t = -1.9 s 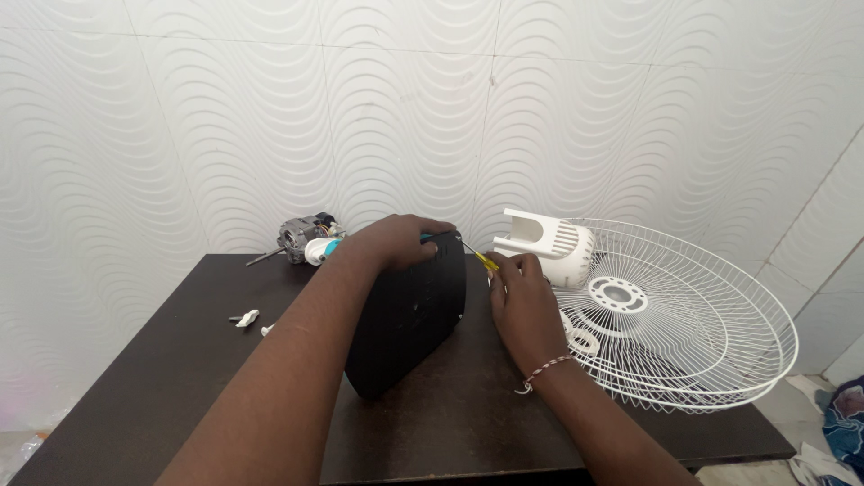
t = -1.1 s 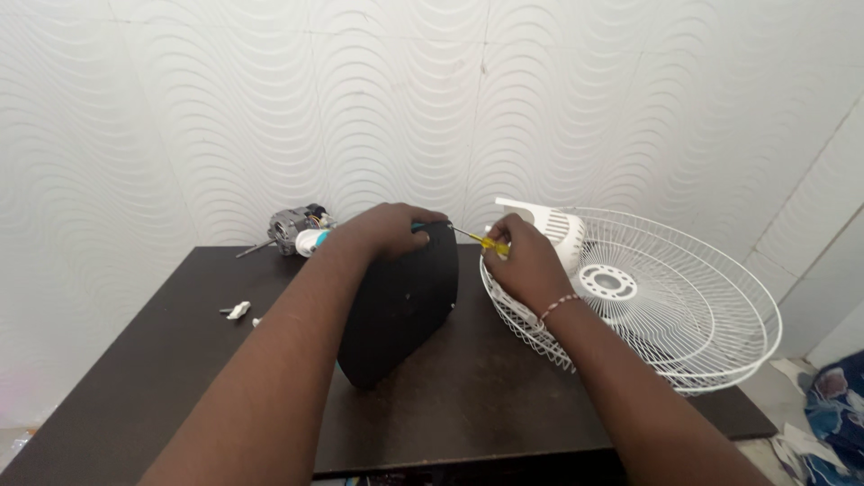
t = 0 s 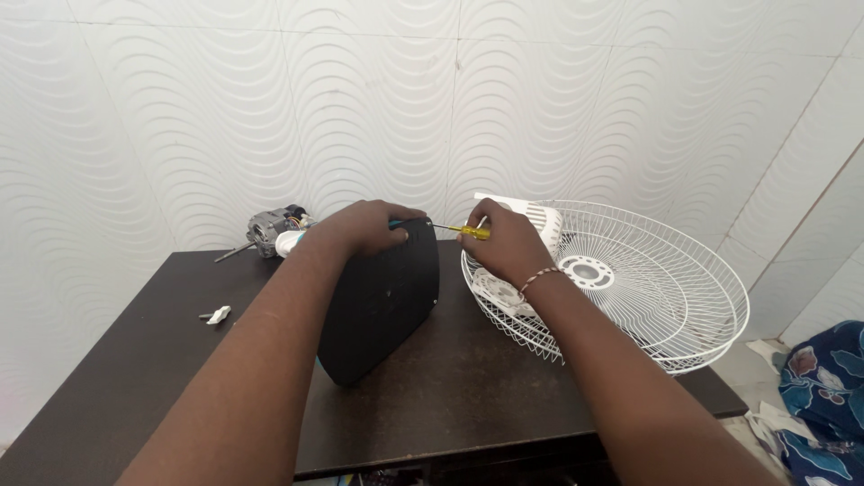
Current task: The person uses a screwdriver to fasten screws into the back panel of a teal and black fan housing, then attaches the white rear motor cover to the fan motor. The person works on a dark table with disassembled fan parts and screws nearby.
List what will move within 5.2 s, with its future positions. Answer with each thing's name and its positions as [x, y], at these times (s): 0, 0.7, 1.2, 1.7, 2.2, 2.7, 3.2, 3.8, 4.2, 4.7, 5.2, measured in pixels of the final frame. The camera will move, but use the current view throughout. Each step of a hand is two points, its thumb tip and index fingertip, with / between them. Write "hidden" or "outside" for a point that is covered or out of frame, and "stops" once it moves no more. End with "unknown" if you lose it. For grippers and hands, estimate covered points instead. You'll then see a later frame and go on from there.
right hand: [454, 231]/[475, 226] [465, 240]/[471, 225] [460, 221]/[473, 235] [460, 218]/[476, 240] [462, 217]/[476, 236] [458, 222]/[475, 241] [462, 237]/[475, 223] [456, 226]/[477, 239] [457, 230]/[470, 225] [457, 225]/[471, 249] [455, 226]/[465, 224]

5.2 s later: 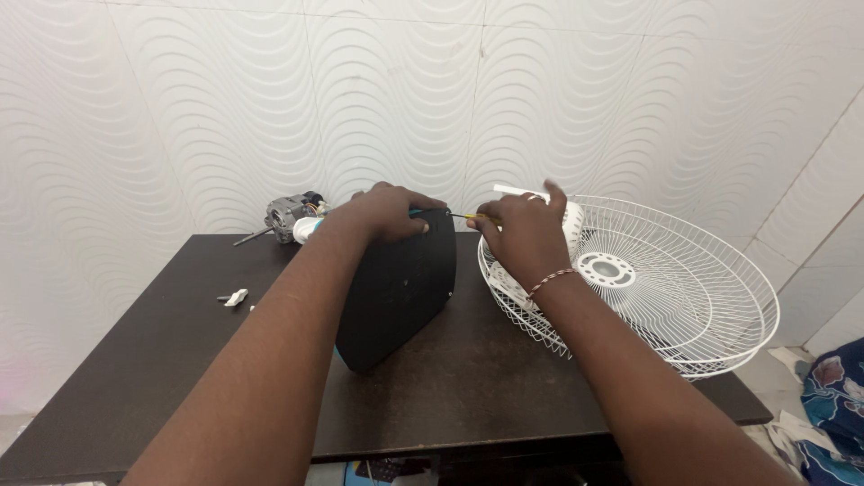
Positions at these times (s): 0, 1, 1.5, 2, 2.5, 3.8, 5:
yellow-handled screwdriver: [473, 219] [470, 225] [470, 231] [426, 286] [331, 389] [335, 401] [335, 401]
teal and black fan stand with motor: [393, 282] [392, 281] [392, 279] [386, 285] [383, 274] stops
small silver screw: hidden hidden hidden hidden [305, 350] [316, 339] [378, 348]
left hand: [421, 232]/[442, 206] [420, 231]/[443, 204] [421, 231]/[443, 204] [427, 229]/[438, 203] [414, 192]/[415, 181] [325, 338]/[323, 329] [348, 355]/[326, 332]
right hand: [471, 220]/[481, 219] [470, 215]/[470, 230] [476, 219]/[467, 235] [432, 297]/[436, 278] [345, 408]/[334, 389] [383, 350]/[381, 338] [382, 352]/[394, 330]

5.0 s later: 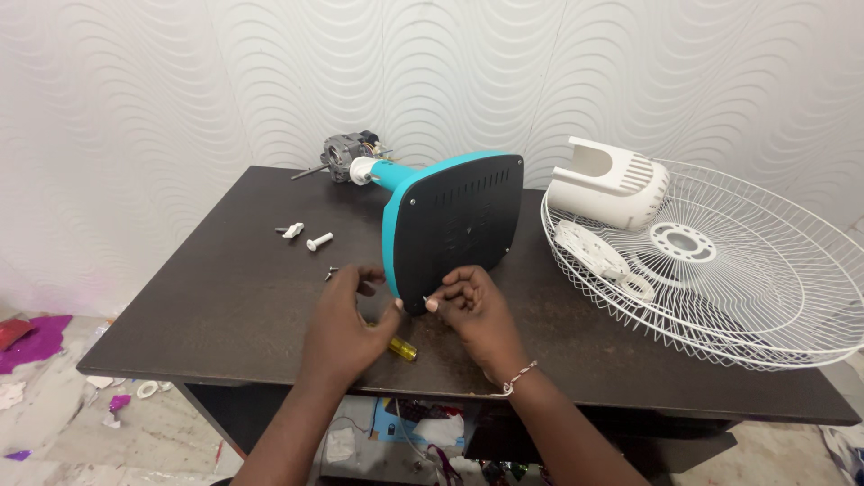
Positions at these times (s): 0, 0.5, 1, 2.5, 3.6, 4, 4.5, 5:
yellow-handled screwdriver: [397, 346] [397, 346] [397, 346] [403, 347] [486, 317] [486, 317] [484, 319] [480, 327]
left hand: [398, 301]/[378, 276] [411, 310]/[389, 268] [419, 312]/[395, 265] [425, 310]/[404, 273] stops
right hand: [430, 303]/[444, 283] [427, 308]/[436, 289] [431, 301]/[439, 294] [403, 356]/[419, 333] [515, 315]/[503, 308] [515, 315]/[503, 308] [512, 317]/[504, 306] [495, 317]/[505, 321]

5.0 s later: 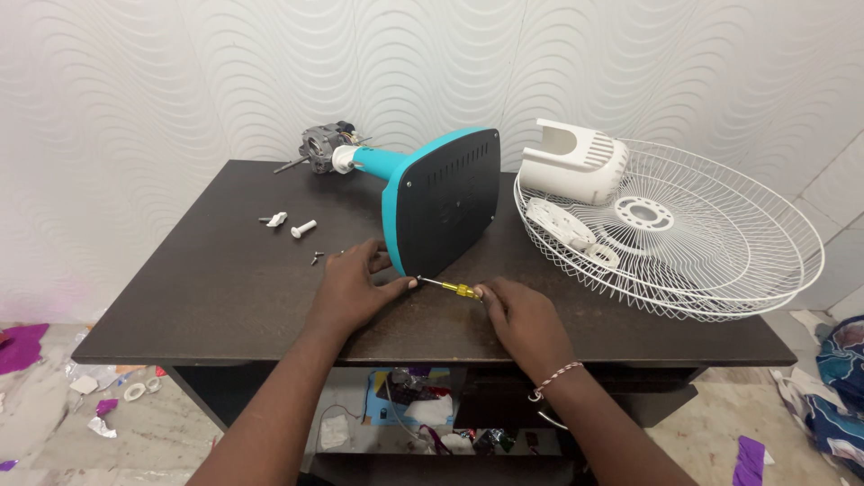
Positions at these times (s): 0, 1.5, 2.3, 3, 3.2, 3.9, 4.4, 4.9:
right hand: [477, 288]/[486, 292] [466, 301]/[476, 288] [464, 293]/[474, 285] [456, 302]/[469, 293] [452, 295]/[466, 296] [454, 297]/[461, 289] [451, 298]/[462, 296] [447, 297]/[458, 290]

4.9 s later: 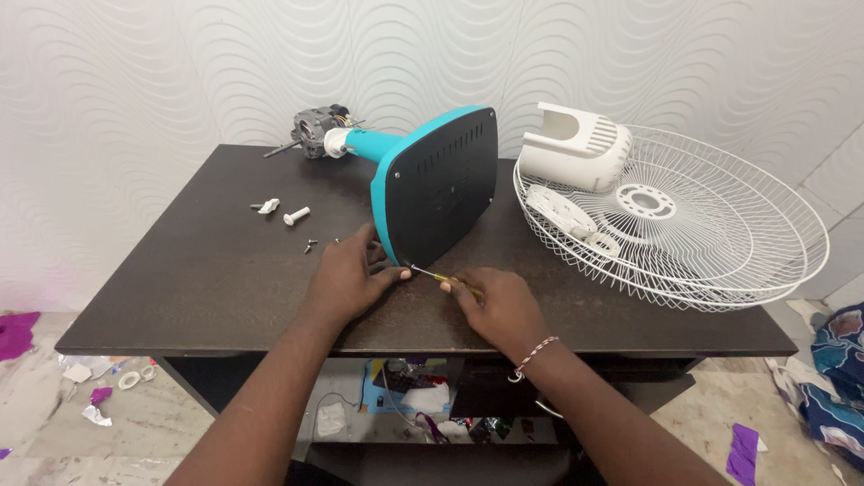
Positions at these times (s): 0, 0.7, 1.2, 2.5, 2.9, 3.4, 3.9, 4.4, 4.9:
yellow-handled screwdriver: [448, 281] [442, 279] [448, 275] [431, 277] [375, 270] [281, 265] [265, 258] [266, 251] [263, 246]
left hand: [408, 275]/[383, 238] [408, 273]/[384, 238] [410, 271]/[384, 236] [395, 265]/[381, 232] [368, 272]/[370, 248] [282, 243]/[278, 236] [279, 247]/[265, 242] [285, 252]/[267, 253] [280, 206]/[265, 222]
right hand: [445, 286]/[456, 279] [450, 276]/[445, 296] [449, 286]/[459, 277] [437, 295]/[443, 279] [375, 296]/[387, 273] [376, 291]/[380, 296] [379, 289]/[381, 296] [379, 289]/[382, 298] [397, 292]/[408, 292]

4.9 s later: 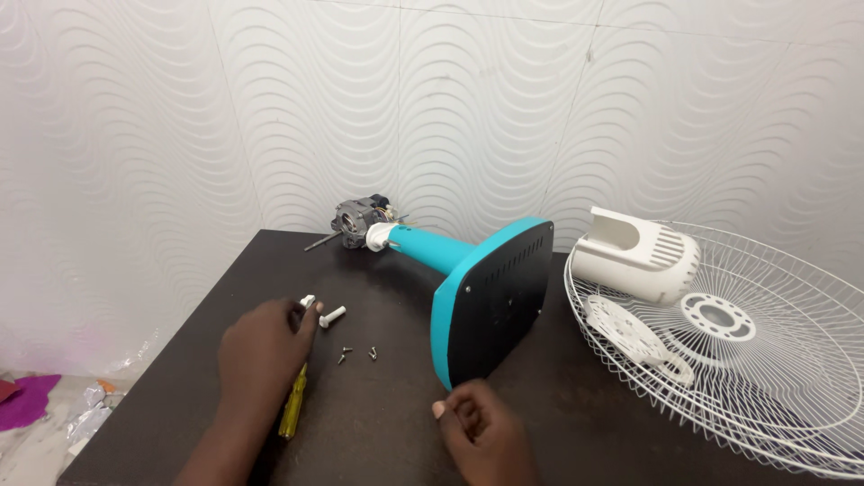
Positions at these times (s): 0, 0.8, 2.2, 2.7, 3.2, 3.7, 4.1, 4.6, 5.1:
yellow-handled screwdriver: [296, 392] [296, 392] [296, 392] [296, 392] [296, 392] [296, 392] [296, 392] [318, 369] [402, 185]
teal and black fan stand with motor: [473, 290] [467, 298] [487, 242] [488, 239] [487, 240] [489, 235] [478, 231] stops
left hand: [317, 309]/[300, 322] [324, 262]/[312, 255] [309, 217]/[287, 227] [306, 213]/[292, 224] [299, 247]/[307, 242] [305, 247]/[308, 242] [307, 251]/[309, 246] [315, 267]/[313, 251] [315, 278]/[318, 265]
right hand: [437, 412]/[449, 410] [434, 400]/[507, 322] [525, 328]/[545, 295] [518, 333]/[558, 285] [515, 336]/[551, 302] [533, 341]/[571, 319] [421, 403]/[389, 377] [330, 396]/[317, 387] [415, 178]/[415, 156]

